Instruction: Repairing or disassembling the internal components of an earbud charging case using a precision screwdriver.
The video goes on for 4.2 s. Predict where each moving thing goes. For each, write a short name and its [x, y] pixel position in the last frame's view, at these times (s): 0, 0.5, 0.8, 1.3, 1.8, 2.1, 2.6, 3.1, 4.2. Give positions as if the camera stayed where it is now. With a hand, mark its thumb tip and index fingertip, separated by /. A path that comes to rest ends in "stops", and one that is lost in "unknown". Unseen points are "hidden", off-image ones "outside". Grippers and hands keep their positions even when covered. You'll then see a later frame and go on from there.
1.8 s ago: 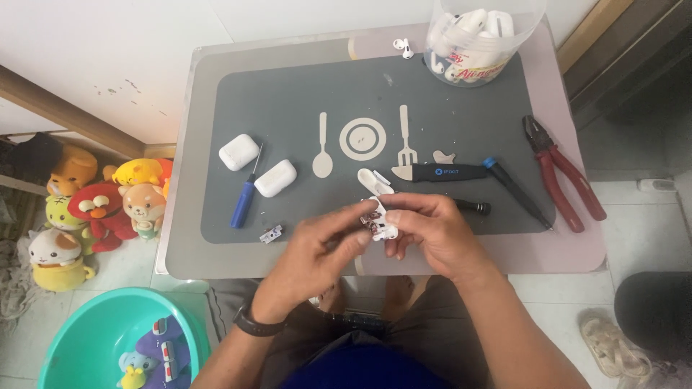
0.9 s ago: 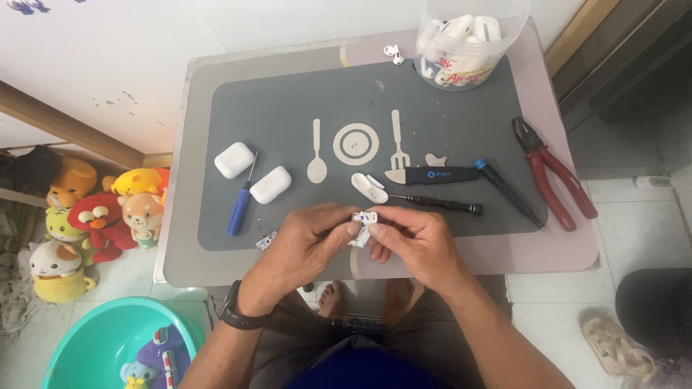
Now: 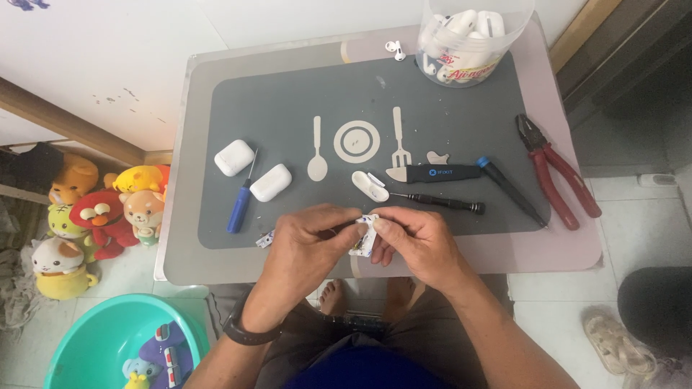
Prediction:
white earbud case inner assembly with red circuit board: [364, 236] [363, 234] [366, 232] [366, 232] [373, 225] [375, 227] [370, 220] [374, 225] [368, 228]
left hand: [363, 226]/[365, 216] [361, 224]/[364, 212] [363, 225]/[370, 211] [364, 224]/[362, 215] [372, 255]/[370, 205] [377, 251]/[377, 206] [376, 238]/[369, 206] [385, 237]/[379, 207] [376, 241]/[379, 211]
right hand: [375, 225]/[363, 223] [374, 229]/[363, 220] [377, 228]/[366, 215] [373, 228]/[366, 220] [385, 213]/[375, 211] [389, 212]/[376, 209] [380, 229]/[375, 197] [382, 221]/[365, 215] [384, 221]/[373, 210]

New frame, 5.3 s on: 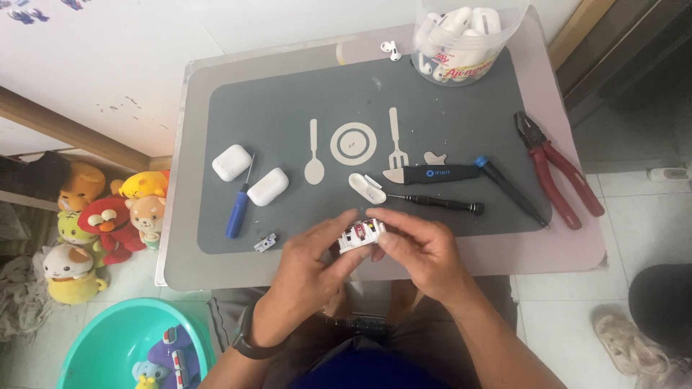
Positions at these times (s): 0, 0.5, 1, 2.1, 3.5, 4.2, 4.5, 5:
white earbud case inner assembly with red circuit board: [361, 234] [358, 242] [352, 250] [341, 252] [355, 246] [352, 248] [350, 251] [353, 255]
left hand: [367, 251]/[357, 212] [355, 250]/[353, 219] [356, 246]/[354, 220] [367, 259]/[363, 220] [350, 247]/[353, 222] [349, 259]/[349, 229] [352, 265]/[351, 234] [357, 265]/[355, 239]
right hand: [382, 240]/[368, 215] [362, 246]/[364, 222] [356, 254]/[356, 250] [338, 258]/[331, 245] [360, 246]/[353, 234] [360, 252]/[357, 226] [349, 249]/[343, 225] [351, 251]/[340, 225]

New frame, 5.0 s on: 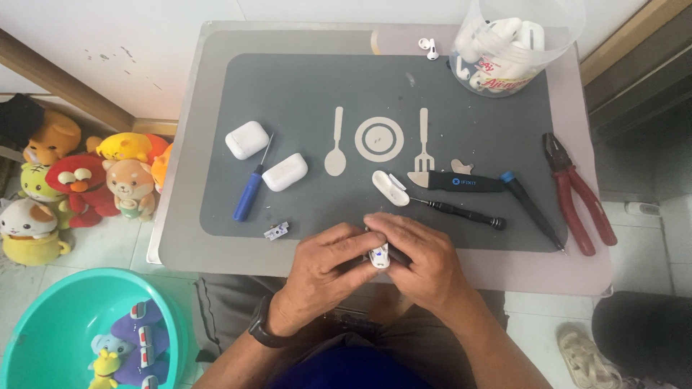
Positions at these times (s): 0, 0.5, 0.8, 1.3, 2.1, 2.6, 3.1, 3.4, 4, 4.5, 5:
white earbud case inner assembly with red circuit board: [379, 254] [380, 255] [386, 260] [386, 268] [387, 262] [372, 252] [371, 246] [369, 245] [392, 275] [356, 226] [358, 228]
black precision screwdriver: [461, 212] [461, 212] [461, 212] [461, 212] [461, 212] [461, 212] [461, 212] [461, 212] [461, 212] [461, 212] [460, 226]
left hand: [385, 265]/[386, 238] [385, 263]/[386, 240] [387, 258]/[391, 249] [383, 273]/[388, 258] [379, 287]/[379, 258] [364, 270]/[363, 231] [358, 251]/[368, 228] [359, 254]/[365, 223] [389, 285]/[386, 262] [350, 240]/[355, 224] [351, 236]/[358, 215]
right hand: [373, 249]/[368, 221] [373, 250]/[369, 224] [375, 248]/[373, 228] [387, 243]/[383, 233] [396, 244]/[381, 253] [385, 241]/[379, 231] [373, 247]/[369, 227] [376, 249]/[373, 229] [410, 266]/[400, 257] [430, 234]/[438, 214] [470, 244]/[476, 226]

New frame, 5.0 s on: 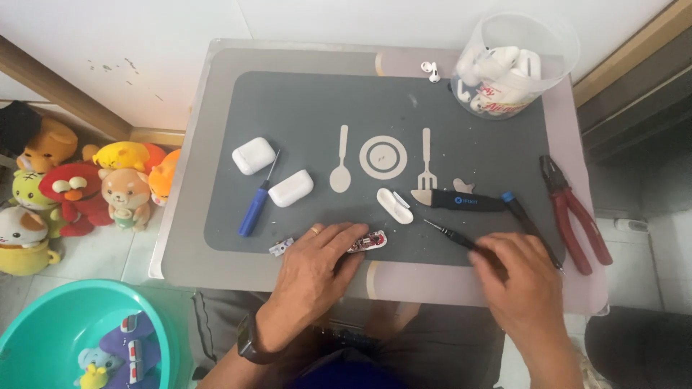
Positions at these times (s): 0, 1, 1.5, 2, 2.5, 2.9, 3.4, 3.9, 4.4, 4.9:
black precision screwdriver: [464, 241] [515, 228] [528, 221] [489, 138] [449, 132] [436, 134] [439, 134] [448, 177] [449, 230] [445, 230]
left hand: [358, 250]/[366, 229] [368, 251]/[369, 234] [368, 247]/[368, 236] [370, 247]/[369, 238] [370, 242]/[369, 235] [371, 247]/[370, 237] stops
right hand: [473, 258]/[479, 241] [495, 226]/[516, 212] [521, 227]/[546, 198] [471, 137]/[492, 124] [436, 129]/[452, 121] [434, 128]/[451, 117] [435, 131]/[451, 120] [456, 171]/[478, 153] [451, 232]/[475, 207] [447, 236]/[472, 209]

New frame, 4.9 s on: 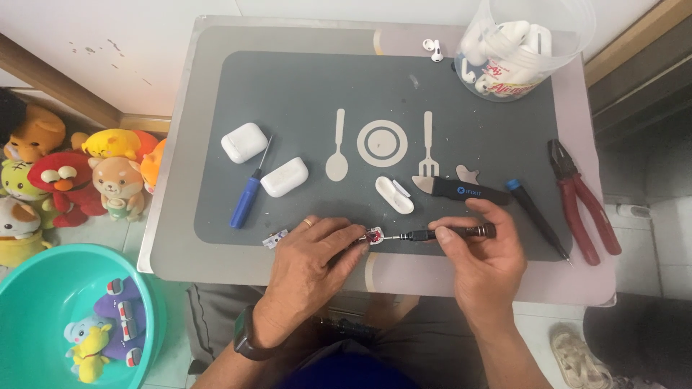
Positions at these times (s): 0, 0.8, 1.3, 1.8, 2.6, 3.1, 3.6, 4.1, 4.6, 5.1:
black precision screwdriver: [438, 234] [438, 236] [438, 243] hidden hidden [434, 186] hidden hidden hidden hidden
right hand: [442, 232]/[469, 204] [443, 233]/[467, 210] [436, 240]/[458, 222] [385, 242]/[384, 239] [387, 229]/[376, 230] [370, 227]/[365, 216] [370, 230]/[357, 214] [367, 230]/[358, 211] [360, 234]/[352, 207] [360, 231]/[356, 215]

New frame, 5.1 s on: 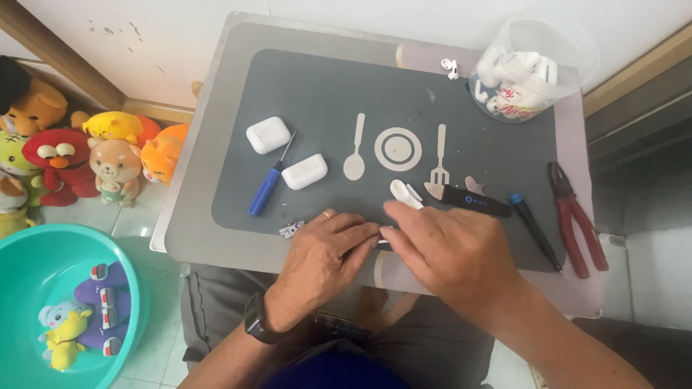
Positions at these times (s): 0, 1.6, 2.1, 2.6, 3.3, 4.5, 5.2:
black precision screwdriver: hidden [444, 138] [441, 139] [441, 142] [443, 188] [422, 237] [420, 238]
left hand: [376, 236]/[379, 228] [378, 252]/[379, 231] unknown
right hand: [390, 223]/[391, 206] [450, 124]/[459, 106] [446, 123]/[463, 105] [448, 128]/[465, 108] [452, 177]/[474, 142] [428, 235]/[451, 196] [428, 236]/[449, 197]

